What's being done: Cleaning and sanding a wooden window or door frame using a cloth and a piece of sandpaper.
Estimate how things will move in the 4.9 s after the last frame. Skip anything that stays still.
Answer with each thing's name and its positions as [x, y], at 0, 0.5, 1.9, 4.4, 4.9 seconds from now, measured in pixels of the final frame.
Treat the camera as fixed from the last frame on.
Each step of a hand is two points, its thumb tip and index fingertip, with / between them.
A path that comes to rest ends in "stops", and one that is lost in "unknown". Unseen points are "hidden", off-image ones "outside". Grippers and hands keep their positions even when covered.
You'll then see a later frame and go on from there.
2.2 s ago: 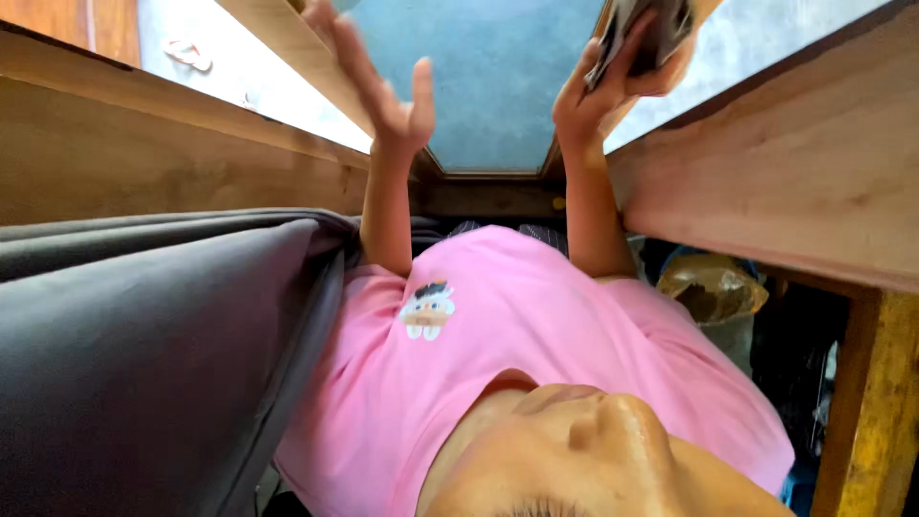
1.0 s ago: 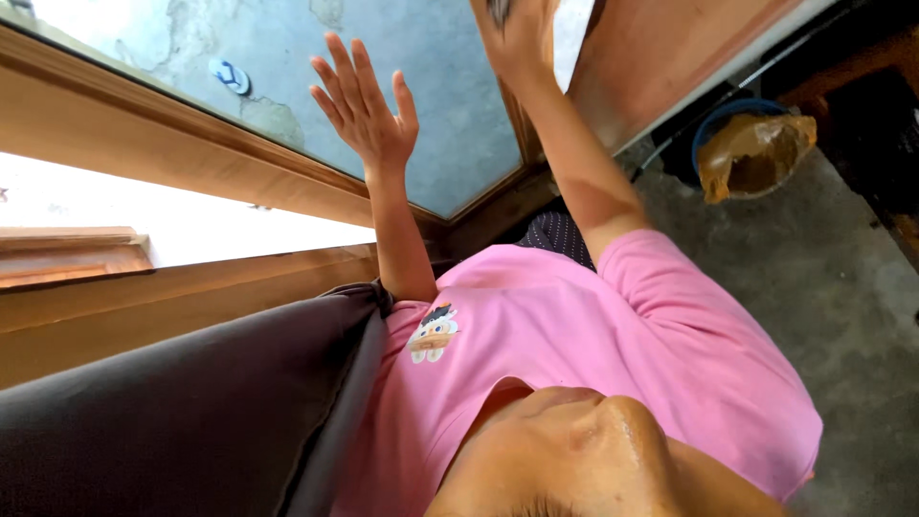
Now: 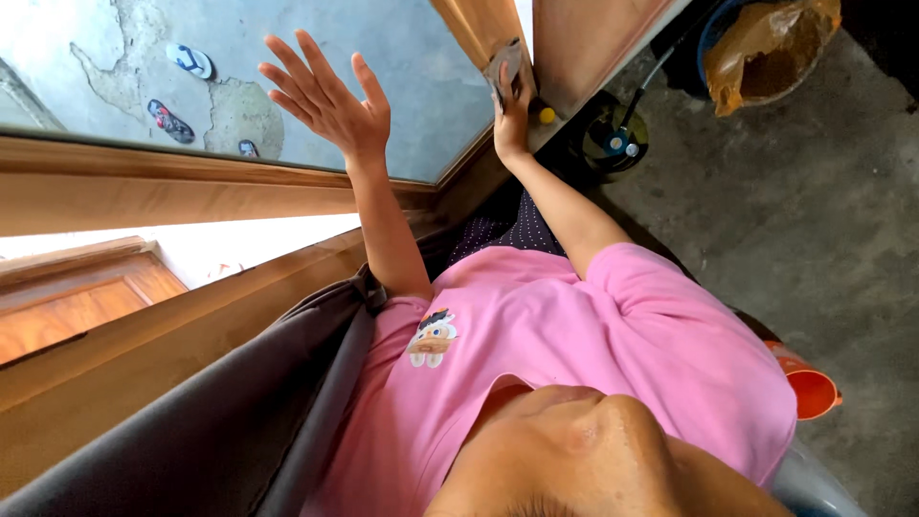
folded gray sandpaper: [504, 69] [519, 93] hidden outside outside
left hand: [351, 54]/[300, 39] [362, 57]/[308, 37] [420, 75]/[339, 35] [475, 28]/outside [502, 34]/outside
right hand: [496, 93]/[504, 61] [508, 104]/[513, 88] unknown

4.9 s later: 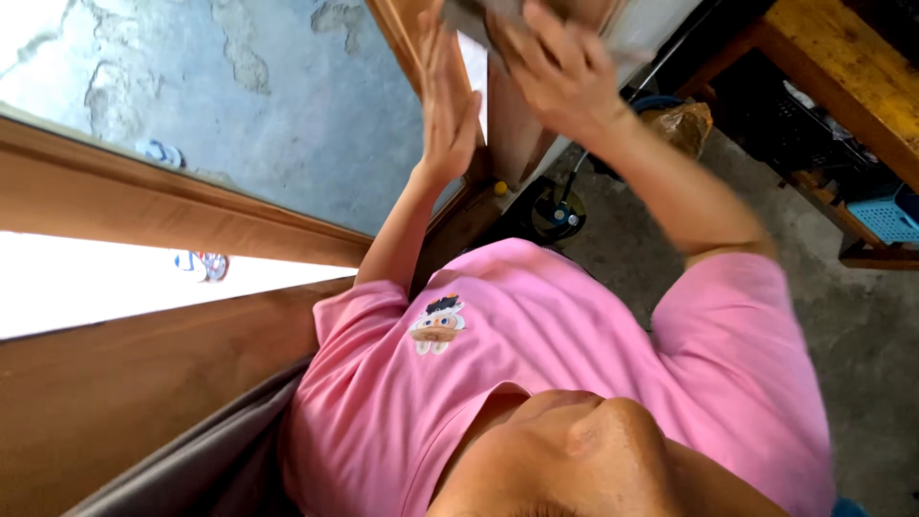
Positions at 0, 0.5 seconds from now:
left hand: [475, 87]/[443, 24] [537, 105]/[520, 41]

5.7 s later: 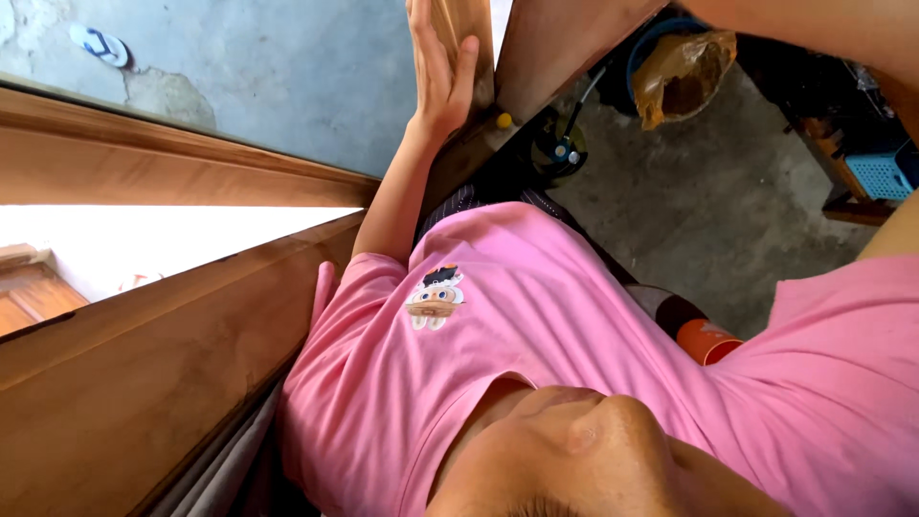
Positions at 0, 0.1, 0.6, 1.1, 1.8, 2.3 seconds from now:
folded gray sandpaper: hidden hidden [528, 51] [526, 57] [502, 72] [493, 82]
left hand: [468, 38]/outside [471, 45]/outside [468, 74]/[443, 33] [470, 85]/[445, 44] [469, 92]/[448, 54] [467, 90]/[441, 50]
right hand: [589, 37]/[585, 16] [580, 40]/[576, 21] [520, 79]/[508, 54] [520, 85]/[511, 61] [530, 94]/[530, 77] [511, 112]/[505, 82]

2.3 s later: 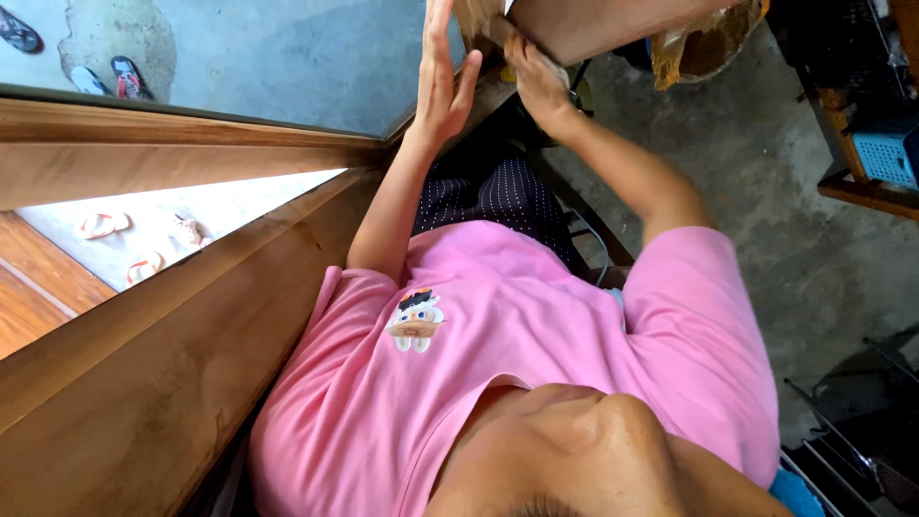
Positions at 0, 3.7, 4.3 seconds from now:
left hand: [474, 51]/outside [575, 55]/outside [578, 52]/outside
right hand: [519, 70]/[515, 34] outside [659, 10]/outside

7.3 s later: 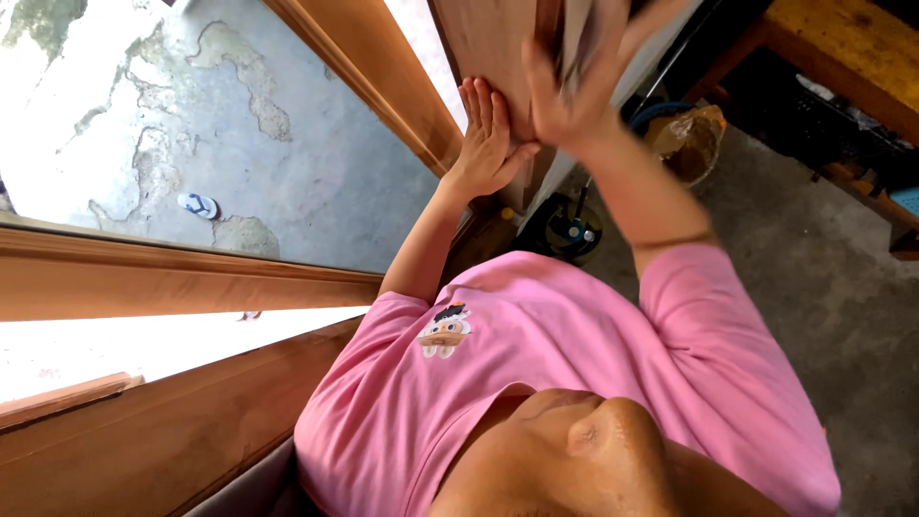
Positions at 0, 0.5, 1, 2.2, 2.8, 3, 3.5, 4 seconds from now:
folded gray sandpaper: [583, 40] [576, 32] hidden [554, 169] [541, 202] [545, 204] [538, 211] [540, 211]
left hand: [532, 143]/[494, 91] [535, 142]/[494, 90] [503, 159]/[474, 101] [505, 198]/[489, 156] [506, 221]/[499, 193] stops
right hand: [541, 71]/[613, 20] [521, 39]/outside unknown

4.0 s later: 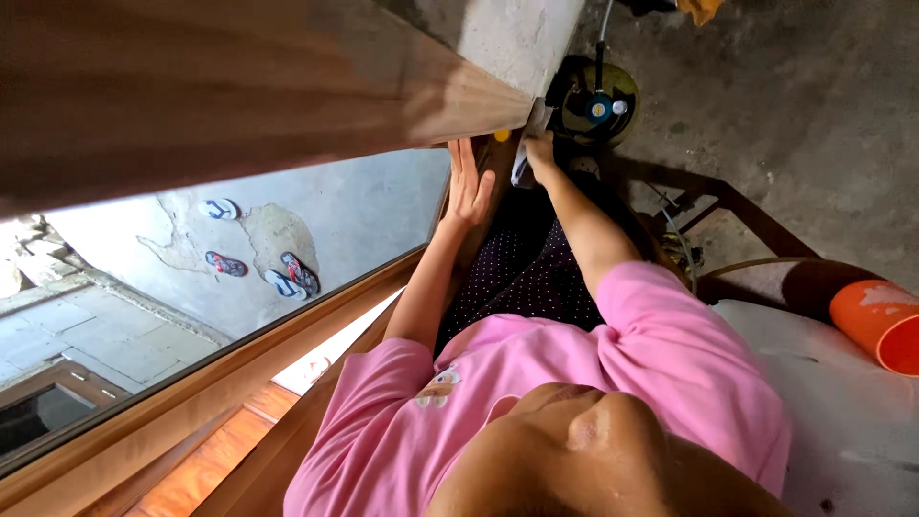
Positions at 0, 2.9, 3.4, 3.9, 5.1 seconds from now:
folded gray sandpaper: [534, 126] [510, 49] [527, 69] [528, 126] [530, 125]
left hand: [488, 171]/[459, 132] [412, 193]/[376, 100] [450, 201]/[415, 127] [484, 179]/[455, 129] [483, 185]/[453, 138]
right hand: [517, 124]/[522, 112] [500, 17]/[553, 1] [488, 95]/[505, 60] [510, 150]/[524, 115] [515, 138]/[514, 117]

